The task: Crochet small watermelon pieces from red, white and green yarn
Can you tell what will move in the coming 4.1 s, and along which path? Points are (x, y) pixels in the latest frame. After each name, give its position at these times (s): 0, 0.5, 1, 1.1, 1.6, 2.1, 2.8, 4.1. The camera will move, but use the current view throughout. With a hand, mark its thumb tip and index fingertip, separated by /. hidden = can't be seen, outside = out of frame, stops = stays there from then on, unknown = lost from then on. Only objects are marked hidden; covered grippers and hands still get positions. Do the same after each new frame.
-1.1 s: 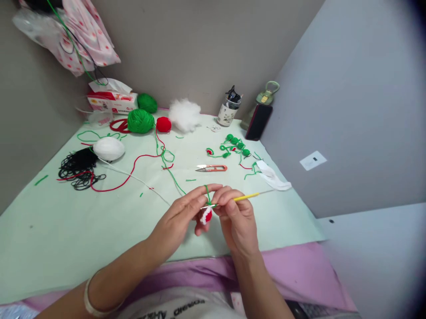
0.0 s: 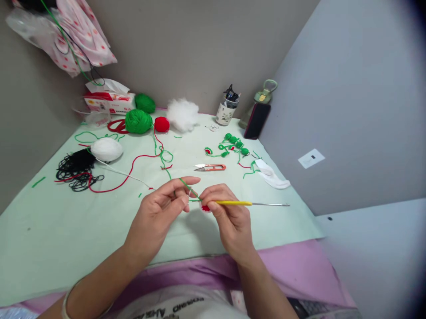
yellow-handled crochet hook: (236, 203) (235, 204) (236, 209) (237, 208) (237, 231) (234, 244) (253, 224) (242, 203)
green yarn strand: (186, 186) (183, 184) (187, 184) (190, 183) (183, 188) (190, 188) (189, 187) (195, 190)
left hand: (189, 193)/(197, 182) (186, 185)/(192, 178) (190, 196)/(208, 176) (190, 197)/(208, 177) (192, 197)/(194, 182) (198, 197)/(200, 184) (201, 203)/(200, 178) (207, 207)/(207, 187)
right hand: (210, 201)/(201, 210) (207, 198)/(197, 205) (210, 200)/(200, 202) (209, 200)/(200, 201) (210, 208)/(200, 203) (208, 211)/(200, 203) (218, 212)/(211, 206) (215, 199)/(210, 199)

